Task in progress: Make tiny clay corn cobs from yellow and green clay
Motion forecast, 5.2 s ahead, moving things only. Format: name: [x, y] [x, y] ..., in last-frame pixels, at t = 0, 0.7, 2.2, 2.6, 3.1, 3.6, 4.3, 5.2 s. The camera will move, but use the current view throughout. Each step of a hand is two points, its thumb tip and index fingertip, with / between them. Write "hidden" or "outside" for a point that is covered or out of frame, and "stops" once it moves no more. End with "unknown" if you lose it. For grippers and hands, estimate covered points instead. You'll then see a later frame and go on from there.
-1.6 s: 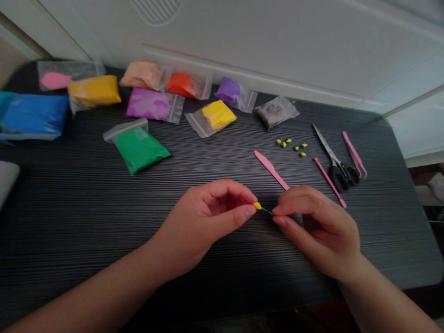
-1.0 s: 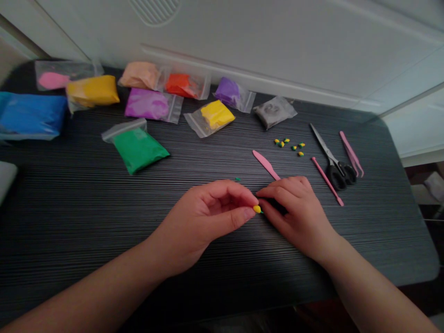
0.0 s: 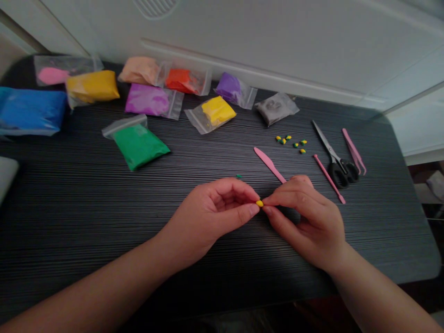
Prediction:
small yellow clay cob: [260, 203] [248, 191] [220, 153] [222, 139] [230, 145] stops
left hand: [259, 209]/[260, 204] [250, 197]/[250, 192] [222, 156]/[219, 148] [223, 142]/[219, 135] [229, 148]/[231, 139] stops
right hand: [270, 212]/[264, 207] [271, 205]/[266, 201] [280, 207]/[286, 205] [318, 172]/[304, 184] [285, 183]/[286, 188] [261, 206]/[266, 205] [257, 209]/[259, 203] [261, 207]/[258, 205]

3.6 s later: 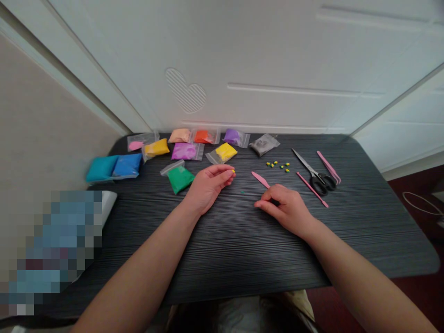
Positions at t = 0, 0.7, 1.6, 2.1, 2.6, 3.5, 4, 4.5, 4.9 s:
right hand: [256, 207]/[261, 207] [255, 210]/[256, 206] [257, 208]/[255, 207] [257, 207]/[256, 207] [256, 208]/[255, 206] [254, 209]/[255, 201] [253, 212]/[248, 206] [252, 213]/[246, 204] [254, 210]/[246, 202]

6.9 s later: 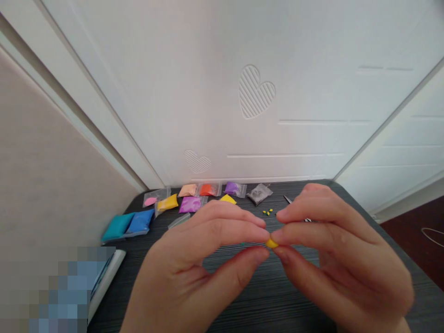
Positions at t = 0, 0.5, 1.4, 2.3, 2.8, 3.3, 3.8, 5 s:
left hand: [249, 254]/[271, 242] [251, 251]/[268, 246] [251, 253]/[267, 243] [254, 258]/[269, 247] [263, 260]/[271, 248] [255, 260]/[268, 247] [259, 260]/[266, 245] [260, 260]/[267, 248]
right hand: [283, 244]/[278, 243] [276, 252]/[278, 240] [276, 257]/[279, 247] [278, 258]/[281, 247] [277, 258]/[279, 249] [276, 259]/[276, 249] stops

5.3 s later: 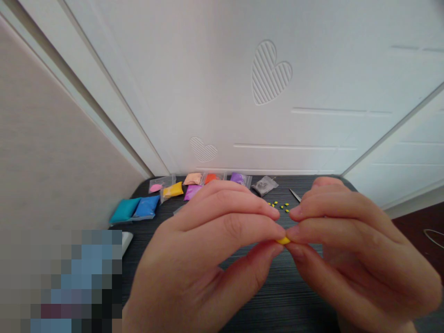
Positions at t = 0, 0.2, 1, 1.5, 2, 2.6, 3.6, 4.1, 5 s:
small yellow clay cob: [284, 240] [288, 234] [281, 245] [285, 231] [277, 219] [278, 218] [244, 240] [244, 246] [245, 244]
left hand: [276, 247]/[286, 238] [276, 250]/[281, 213] [278, 253]/[285, 238] [272, 237]/[288, 221] [266, 229]/[285, 222] [264, 221]/[278, 213] [242, 241]/[247, 241] [243, 246]/[247, 245] [241, 240]/[245, 239]
right hand: [288, 248]/[295, 238] [294, 249]/[300, 237] [297, 260]/[307, 245] [290, 242]/[295, 236] [285, 231]/[290, 223] [286, 230]/[287, 217] [257, 249]/[251, 240] [258, 243]/[256, 243] [262, 246]/[265, 245]

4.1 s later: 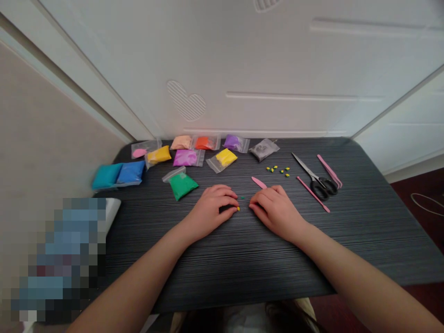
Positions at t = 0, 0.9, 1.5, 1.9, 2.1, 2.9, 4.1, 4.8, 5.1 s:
left hand: [237, 209]/[242, 209] [234, 204]/[239, 203] [234, 204]/[239, 203] [234, 204]/[238, 203] [234, 204]/[238, 203] [234, 204]/[238, 203] [235, 204]/[238, 203] [237, 202]/[244, 197] [241, 197]/[247, 195]
right hand: [253, 207]/[251, 206] [257, 209]/[260, 208] [260, 205]/[260, 205] [260, 205]/[262, 205] [262, 202]/[260, 201] [263, 202]/[267, 203] [263, 204]/[262, 202] stops

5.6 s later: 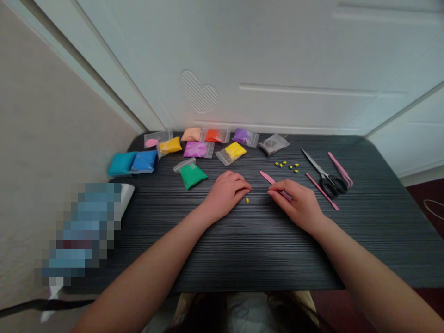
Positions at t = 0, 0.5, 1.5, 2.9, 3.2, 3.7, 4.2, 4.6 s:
left hand: [250, 191]/[253, 191] [242, 182]/[240, 173] [239, 179]/[238, 178] [240, 180]/[241, 171] [242, 184]/[240, 178] [238, 178]/[241, 171] [241, 183]/[242, 177] [242, 182]/[242, 180]

